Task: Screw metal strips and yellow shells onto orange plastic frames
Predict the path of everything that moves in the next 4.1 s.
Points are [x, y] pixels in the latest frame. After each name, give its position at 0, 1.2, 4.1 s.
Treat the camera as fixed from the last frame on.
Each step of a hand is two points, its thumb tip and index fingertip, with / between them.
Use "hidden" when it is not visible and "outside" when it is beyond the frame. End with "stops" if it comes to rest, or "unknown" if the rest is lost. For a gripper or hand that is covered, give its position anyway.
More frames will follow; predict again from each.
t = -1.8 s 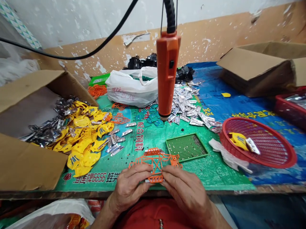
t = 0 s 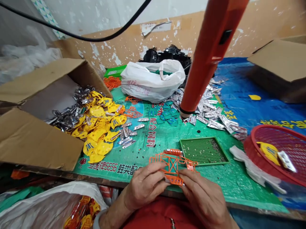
orange plastic toy car frame: [172, 165] [173, 165] [166, 178]
silver metal strip: [173, 181] hidden [164, 170]
left hand: [167, 182]/[168, 177] [163, 181]/[169, 178] [167, 171]/[167, 182]
right hand: [184, 184]/[178, 178] [187, 185]/[181, 180] [215, 113]/[237, 85]

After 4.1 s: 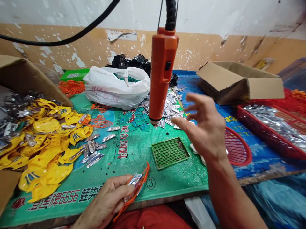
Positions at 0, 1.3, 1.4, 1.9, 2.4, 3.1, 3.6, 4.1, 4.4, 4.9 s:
orange plastic toy car frame: [136, 191] [139, 175] [139, 175] [142, 169] [143, 164] [143, 165] [143, 165] [142, 167] [145, 167] [145, 173]
orange electric screwdriver: [162, 76] [210, 113] [213, 115] [224, 120] [204, 127] [199, 135] [204, 137] [203, 139] [207, 135] [187, 142]
silver metal strip: [134, 183] [138, 168] [139, 169] [140, 169] [141, 166] [141, 166] [141, 167] [141, 167] [143, 169] [145, 173]
left hand: [136, 184]/[137, 194] [139, 171]/[142, 179] [140, 171]/[141, 180] [142, 172]/[144, 182] [144, 168]/[147, 176] [142, 168]/[142, 182] [143, 169]/[143, 183] [144, 170]/[146, 176] [145, 172]/[148, 178] [146, 177]/[150, 181]
right hand: [168, 121]/[181, 98] [177, 126]/[183, 127] [178, 128]/[184, 128] [185, 131]/[194, 131] [174, 141]/[179, 135] [175, 145]/[177, 139] [173, 148]/[176, 145] [174, 146]/[180, 133] [179, 143]/[190, 125] [166, 152]/[178, 120]

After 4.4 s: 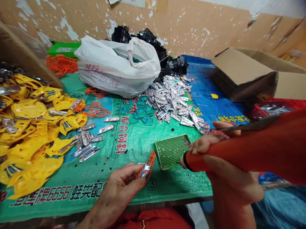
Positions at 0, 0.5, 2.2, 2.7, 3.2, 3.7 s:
orange plastic toy car frame: [147, 169] [148, 176] [142, 195] [142, 199] [139, 176] [146, 168]
orange electric screwdriver: [251, 148] hidden hidden hidden [250, 148] [222, 144]
silver metal strip: [145, 171] [146, 176] [146, 181] [146, 183] [139, 170] [144, 165]
left hand: [148, 176]/[150, 182] [148, 182]/[153, 185] [150, 188]/[150, 195] [153, 188]/[151, 192] [145, 174]/[141, 178] [148, 168]/[147, 174]
right hand: [201, 152]/[218, 127] [207, 188]/[221, 125] [154, 192]/[169, 190] [154, 194]/[168, 154] [209, 166]/[207, 129] [194, 156]/[199, 122]

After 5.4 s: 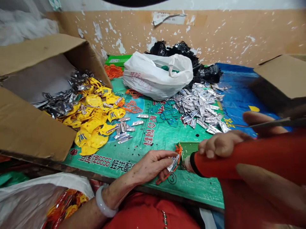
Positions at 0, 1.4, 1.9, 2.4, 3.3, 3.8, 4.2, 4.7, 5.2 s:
orange plastic toy car frame: [173, 164] [170, 165] [171, 169] [171, 165] [161, 166] [155, 173] [153, 175] [151, 165] [126, 176]
orange electric screwdriver: [256, 158] [253, 161] [255, 165] hidden hidden [215, 83] stops
silver metal strip: [173, 163] [173, 160] [174, 162] [173, 158] [158, 154] [157, 163] [155, 166] [137, 174] [118, 182]
left hand: [174, 159]/[179, 156] [177, 157]/[181, 155] [180, 157]/[182, 165] [172, 155]/[174, 151] [155, 157]/[158, 148] [156, 157]/[158, 151] [154, 161]/[157, 153] [139, 177]/[153, 150] [125, 161]/[130, 156]
right hand: [235, 161]/[250, 119] [214, 170]/[221, 131] [191, 172]/[207, 135] unknown

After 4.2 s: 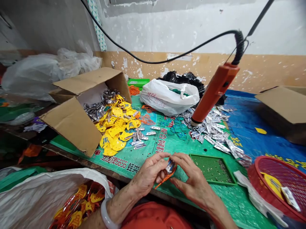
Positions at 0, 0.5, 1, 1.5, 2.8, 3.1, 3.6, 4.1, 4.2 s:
orange plastic toy car frame: [168, 174] [167, 164] [145, 173] [137, 173] [170, 153] [171, 156] [170, 157] [172, 160] [172, 160]
yellow plastic shell with blue stripes: [126, 136] [126, 136] [126, 136] [124, 135] [179, 155] [190, 170] stops
silver metal strip: [170, 167] [154, 172] [139, 177] [129, 178] hidden hidden hidden hidden hidden
left hand: [170, 161]/[171, 157] [162, 166]/[169, 153] [146, 159]/[148, 157] [137, 159]/[139, 158] [170, 165]/[182, 156] [175, 169]/[188, 160] [184, 174]/[189, 164] [179, 176]/[190, 168] [178, 177]/[191, 169]
right hand: [173, 177]/[168, 159] [166, 169]/[166, 159] [145, 138]/[144, 138] [123, 143]/[123, 139] [171, 163]/[176, 145] [185, 185]/[192, 155] [182, 183]/[191, 156] [179, 183]/[189, 158] [179, 183]/[191, 158]

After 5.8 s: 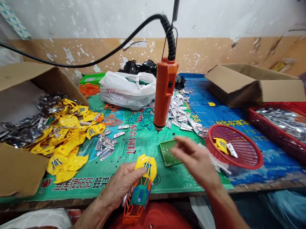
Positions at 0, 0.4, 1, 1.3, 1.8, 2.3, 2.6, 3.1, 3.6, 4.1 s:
orange plastic toy car frame: [138, 197] [145, 185] [149, 180] [148, 181] [147, 181] [147, 182] [147, 183] [147, 185] [146, 186] [148, 187]
orange electric screwdriver: [164, 93] [176, 68] [208, 123] [209, 128] [211, 130] [211, 131] [210, 126] [194, 126] [192, 129] [193, 135]
yellow plastic shell with blue stripes: [146, 167] [150, 160] [152, 157] [151, 158] [151, 158] [152, 158] [152, 159] [152, 160] stops
silver metal strip: [126, 199] [134, 187] [138, 181] [137, 182] [137, 182] [137, 183] [137, 184] [136, 186] [136, 187] hidden
left hand: [149, 169]/[152, 175] [153, 162]/[155, 170] [154, 157]/[157, 164] [154, 158]/[156, 165] [153, 158]/[156, 164] [155, 159]/[156, 168] [155, 159]/[158, 166] [155, 161]/[156, 165] [156, 162]/[157, 166] [155, 163]/[158, 169]
right hand: [170, 150]/[170, 142] [154, 106]/[154, 89] [173, 141]/[177, 132] [172, 146]/[176, 143] [172, 146]/[176, 142] [173, 146]/[178, 132] [176, 136]/[186, 114] [159, 138]/[171, 112] [155, 144]/[165, 118] [156, 148]/[163, 124]

